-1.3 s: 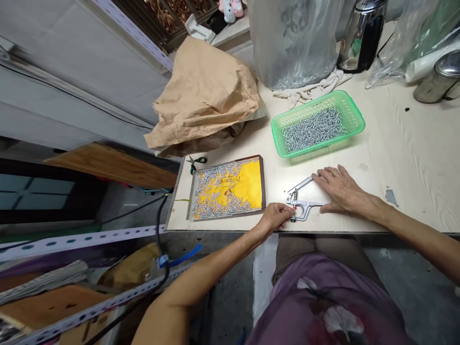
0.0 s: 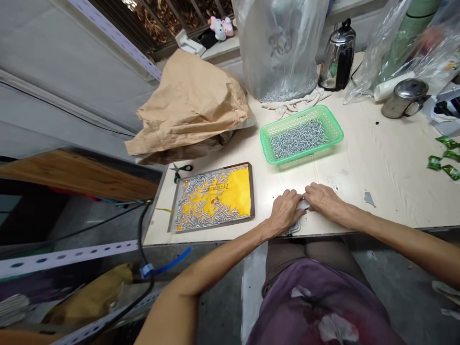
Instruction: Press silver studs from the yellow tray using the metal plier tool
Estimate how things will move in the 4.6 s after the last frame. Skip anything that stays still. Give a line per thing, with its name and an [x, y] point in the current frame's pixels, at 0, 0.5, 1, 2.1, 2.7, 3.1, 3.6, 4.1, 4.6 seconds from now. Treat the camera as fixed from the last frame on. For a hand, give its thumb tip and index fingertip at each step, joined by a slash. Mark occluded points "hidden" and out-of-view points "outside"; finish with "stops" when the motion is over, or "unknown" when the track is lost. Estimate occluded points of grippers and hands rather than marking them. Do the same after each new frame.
silver metal pliers: [302, 207] [305, 199] [289, 203] [284, 206] [291, 204] [294, 205] [295, 206] [294, 209] [294, 210]
small silver stud: hidden hidden hidden hidden [269, 200] [284, 211] [283, 213] [282, 217] [282, 219]
left hand: [303, 209]/[301, 201] [303, 207]/[304, 194] [326, 233]/[321, 210] [226, 181]/[226, 181] [264, 199]/[265, 202] [282, 212]/[280, 218] [285, 216]/[276, 225] [286, 221]/[276, 227] [286, 224]/[278, 229]
right hand: [309, 202]/[307, 201] [310, 207]/[307, 193] [302, 181]/[301, 181] [292, 166]/[284, 157] [308, 210]/[302, 207] [311, 210]/[304, 209] [311, 209]/[307, 210] [306, 219]/[301, 189] [306, 217]/[297, 183]

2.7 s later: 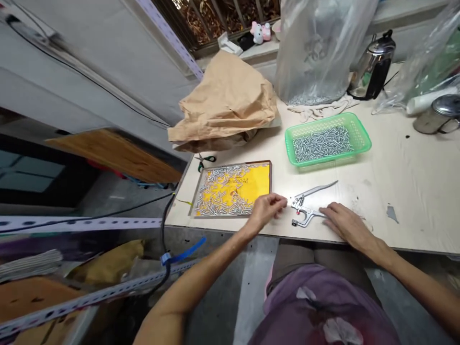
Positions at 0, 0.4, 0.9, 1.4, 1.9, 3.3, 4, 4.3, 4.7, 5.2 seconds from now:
silver metal pliers: [310, 208] [312, 209] [314, 210] [313, 213] [312, 214] [320, 215] [308, 217] [306, 211] [301, 214] [301, 214]
small silver stud: [287, 200] [300, 213] [300, 215] [298, 219] [298, 221] hidden hidden hidden [285, 193] hidden
left hand: [283, 199]/[283, 202] [298, 214]/[295, 220] [301, 219]/[292, 226] [302, 224]/[291, 228] [301, 226]/[292, 230] [315, 218]/[319, 208] [338, 251]/[336, 230] [339, 251]/[336, 227] [304, 226]/[310, 222] [240, 184]/[242, 188]
right hand: [326, 217]/[320, 213] [328, 217]/[321, 215] [329, 216]/[323, 216] [322, 225]/[320, 194] [321, 223]/[316, 188] [322, 220]/[322, 205] [294, 221]/[295, 221] [290, 217]/[293, 220] [285, 190]/[284, 193] [315, 192]/[309, 191]

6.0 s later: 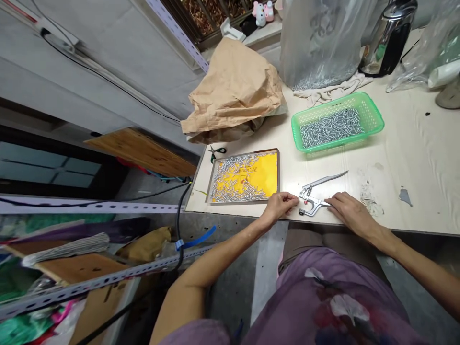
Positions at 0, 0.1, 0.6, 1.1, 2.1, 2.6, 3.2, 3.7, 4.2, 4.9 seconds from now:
silver metal pliers: [316, 198] [316, 199] [318, 198] [316, 200] [316, 200] [317, 201] [324, 195] [325, 197] [324, 191] [312, 197]
small silver stud: [299, 199] [302, 200] [304, 204] [304, 208] [304, 209] hidden hidden hidden hidden hidden
left hand: [300, 200]/[297, 202] [304, 200]/[301, 203] [304, 205]/[303, 209] [305, 211]/[301, 215] [306, 212]/[302, 215] [308, 208]/[306, 202] [322, 205]/[325, 182] [325, 201]/[325, 194] [325, 201]/[327, 188] [348, 232]/[343, 212]
right hand: [329, 204]/[324, 203] [329, 204]/[324, 204] [328, 206]/[325, 205] [329, 206]/[324, 206] [320, 208]/[319, 180] [323, 204]/[321, 187] [330, 205]/[327, 187] [331, 197]/[332, 196] [332, 196]/[328, 180] [304, 197]/[302, 196]

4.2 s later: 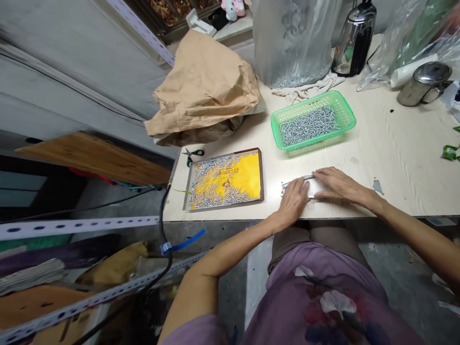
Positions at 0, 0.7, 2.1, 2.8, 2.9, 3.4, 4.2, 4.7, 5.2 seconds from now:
silver metal pliers: [305, 188] [298, 194] [296, 190] [300, 190] [299, 190] [300, 192] [299, 193] [300, 192] [306, 191]
left hand: [308, 197]/[310, 184] [331, 224]/[326, 206] [230, 173]/[234, 178] [289, 200]/[285, 204] [290, 200]/[285, 204] [292, 205]/[286, 206] [292, 206]/[285, 208] [291, 198]/[287, 200] [308, 202]/[309, 180]
right hand: [315, 192]/[310, 176] [288, 194]/[286, 194] [309, 194]/[305, 193] [313, 195]/[307, 196] [313, 195]/[307, 196] [310, 198]/[307, 195] [309, 199]/[305, 173] [310, 197]/[308, 181] [316, 199]/[312, 179]

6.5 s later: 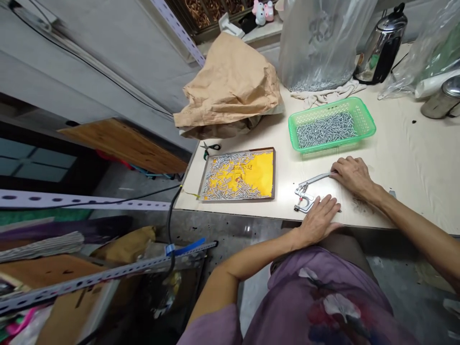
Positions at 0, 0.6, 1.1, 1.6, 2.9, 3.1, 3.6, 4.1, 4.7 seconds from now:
left hand: [342, 225]/[341, 207] [338, 213]/[337, 203] [299, 181]/[296, 178] [241, 167]/[241, 171] [303, 197]/[301, 200] [304, 199]/[300, 204] [308, 203]/[302, 205] stops
right hand: [331, 172]/[332, 173] [297, 196]/[297, 200] [310, 127]/[305, 121] [324, 185]/[318, 185] [333, 199]/[325, 201] [333, 199]/[325, 200] [329, 200]/[324, 202] [319, 203]/[319, 172] [321, 197]/[318, 173]

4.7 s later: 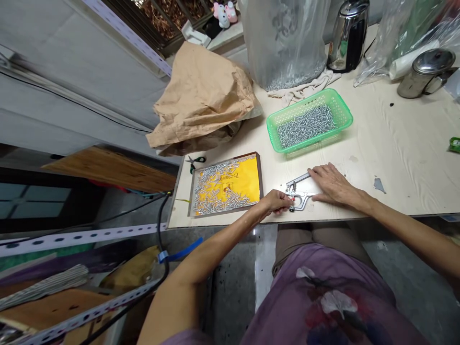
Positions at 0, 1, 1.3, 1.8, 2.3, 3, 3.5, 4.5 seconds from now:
silver metal pliers: [302, 191] [308, 187] [311, 188] [311, 190] [312, 190] [304, 193] [302, 183] [306, 184]
small silver stud: [293, 200] hidden hidden hidden hidden hidden hidden [271, 185]
left hand: [299, 203]/[290, 206] [306, 195]/[311, 174] [314, 195]/[316, 174] [317, 196]/[316, 183] [319, 197]/[318, 184] [322, 192]/[318, 193] [323, 199]/[325, 184] [336, 208]/[333, 194]
right hand: [310, 194]/[304, 171] [323, 196]/[315, 172] [325, 195]/[319, 178] [325, 194]/[321, 181] [323, 196]/[320, 182] [322, 188]/[326, 194] [325, 186]/[322, 160] [273, 186]/[272, 188]

